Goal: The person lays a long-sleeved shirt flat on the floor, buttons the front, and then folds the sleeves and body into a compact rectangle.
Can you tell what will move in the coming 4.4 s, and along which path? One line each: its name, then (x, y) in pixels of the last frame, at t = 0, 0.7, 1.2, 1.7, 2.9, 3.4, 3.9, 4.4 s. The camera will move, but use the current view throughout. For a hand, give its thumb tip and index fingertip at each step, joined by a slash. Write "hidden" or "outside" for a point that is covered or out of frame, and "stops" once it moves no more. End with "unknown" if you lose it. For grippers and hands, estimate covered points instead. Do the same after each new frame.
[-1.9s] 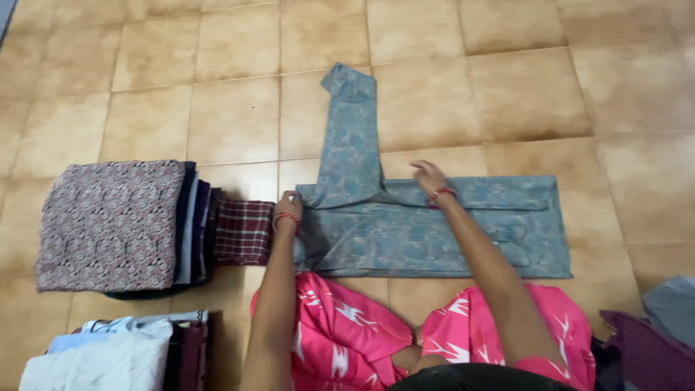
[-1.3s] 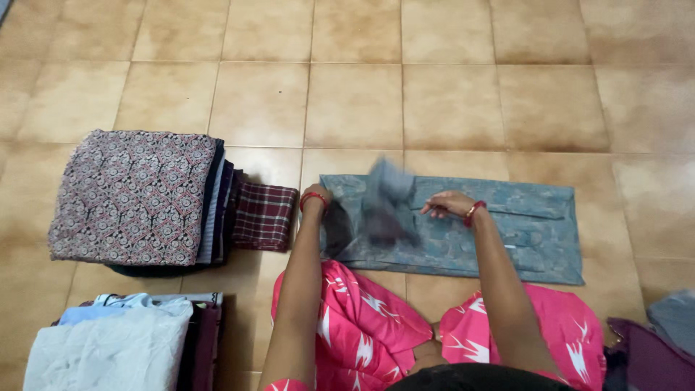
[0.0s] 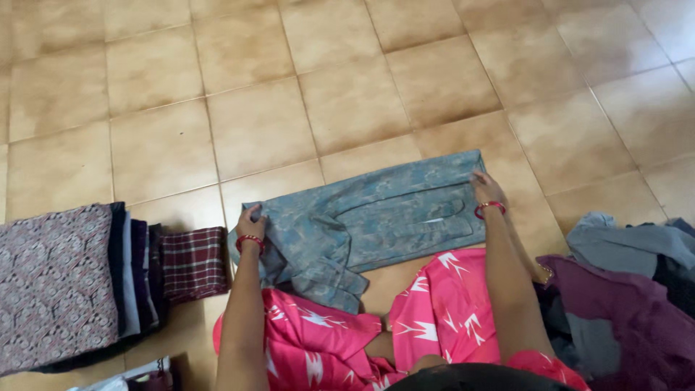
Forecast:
blue-grey patterned long-sleeved shirt: (362, 219) (373, 219) (367, 217) (366, 223) (365, 242) (364, 239) (369, 232) (365, 215)
left hand: (267, 212)/(258, 201) (267, 214)/(256, 202) (306, 221)/(296, 198) (287, 227)/(274, 215) (315, 273)/(320, 248) (308, 257)/(308, 249) (305, 253)/(302, 249) (286, 225)/(278, 218)
right hand: (467, 173)/(471, 166) (471, 170)/(477, 160) (419, 176)/(434, 154) (408, 203)/(414, 188) (427, 249)/(431, 234) (446, 270)/(436, 253) (397, 286)/(393, 279) (428, 194)/(434, 192)

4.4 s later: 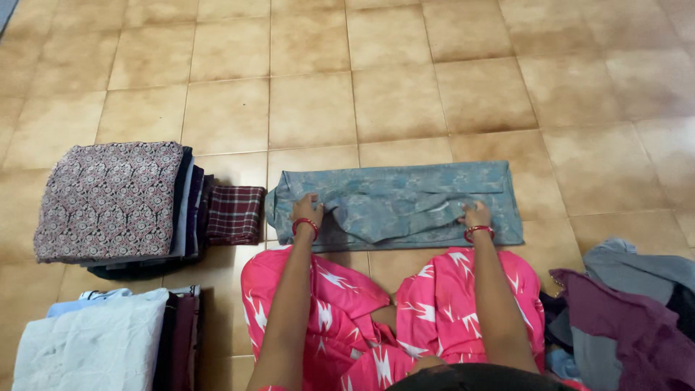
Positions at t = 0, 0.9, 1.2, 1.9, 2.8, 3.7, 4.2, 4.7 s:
left hand: (322, 203)/(316, 196) (313, 171)/(315, 171) (317, 167)/(320, 164) (314, 162)/(306, 157) (309, 169)/(309, 165) (335, 185)/(327, 178) (324, 181)/(322, 167) (322, 192)/(312, 179)
right hand: (459, 198)/(465, 199) (494, 189)/(497, 185) (483, 184)/(485, 183) (481, 185)/(486, 184) (498, 184)/(498, 171) (485, 187)/(490, 182) (483, 195)/(473, 188) (476, 191)/(477, 181)

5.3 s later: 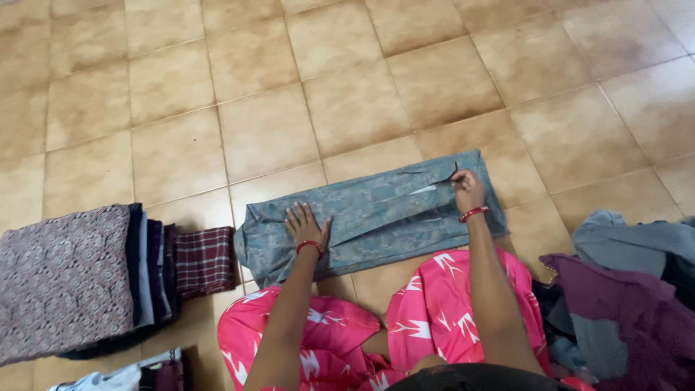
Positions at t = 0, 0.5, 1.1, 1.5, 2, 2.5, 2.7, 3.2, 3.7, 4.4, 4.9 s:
left hand: (330, 218)/(303, 203) (328, 217)/(300, 202) (328, 216)/(300, 203) (329, 216)/(299, 203) (329, 215)/(300, 202) (323, 211)/(294, 202) (320, 210)/(292, 201) (332, 209)/(305, 196) (414, 233)/(398, 209) stops
right hand: (450, 179)/(452, 171) (457, 186)/(449, 173) (441, 187)/(457, 169) (441, 171)/(450, 164) (446, 179)/(445, 163) (400, 195)/(415, 171) (401, 194)/(415, 171) (470, 188)/(471, 183) (438, 196)/(449, 194) (455, 183)/(466, 175) (463, 187)/(486, 188)

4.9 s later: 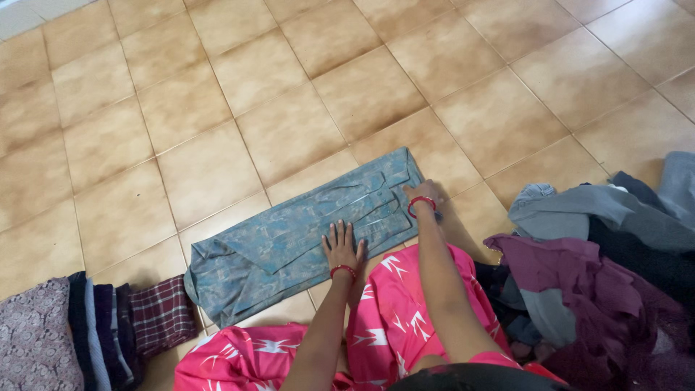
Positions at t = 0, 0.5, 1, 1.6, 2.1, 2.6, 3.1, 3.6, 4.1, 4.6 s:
blue-grey patterned long-sleeved shirt: (315, 236) (308, 236) (298, 241) (283, 242) (281, 248) (281, 247) (285, 248) (284, 241) (288, 242) (290, 238)
left hand: (362, 241)/(348, 223) (342, 206)/(349, 197) (318, 212)/(349, 198) (312, 210)/(343, 199) (311, 201)/(339, 196) (288, 209)/(292, 206) (348, 240)/(333, 220) (343, 258)/(340, 234) (337, 260)/(343, 241) (359, 263)/(345, 239)
right hand: (404, 187)/(428, 184) (388, 189)/(409, 193) (377, 198)/(385, 186) (342, 203)/(341, 184) (333, 208)/(340, 187) (329, 213)/(336, 189) (386, 202)/(390, 185) (378, 246)/(369, 212) (388, 233)/(377, 209) (379, 227)/(393, 230)

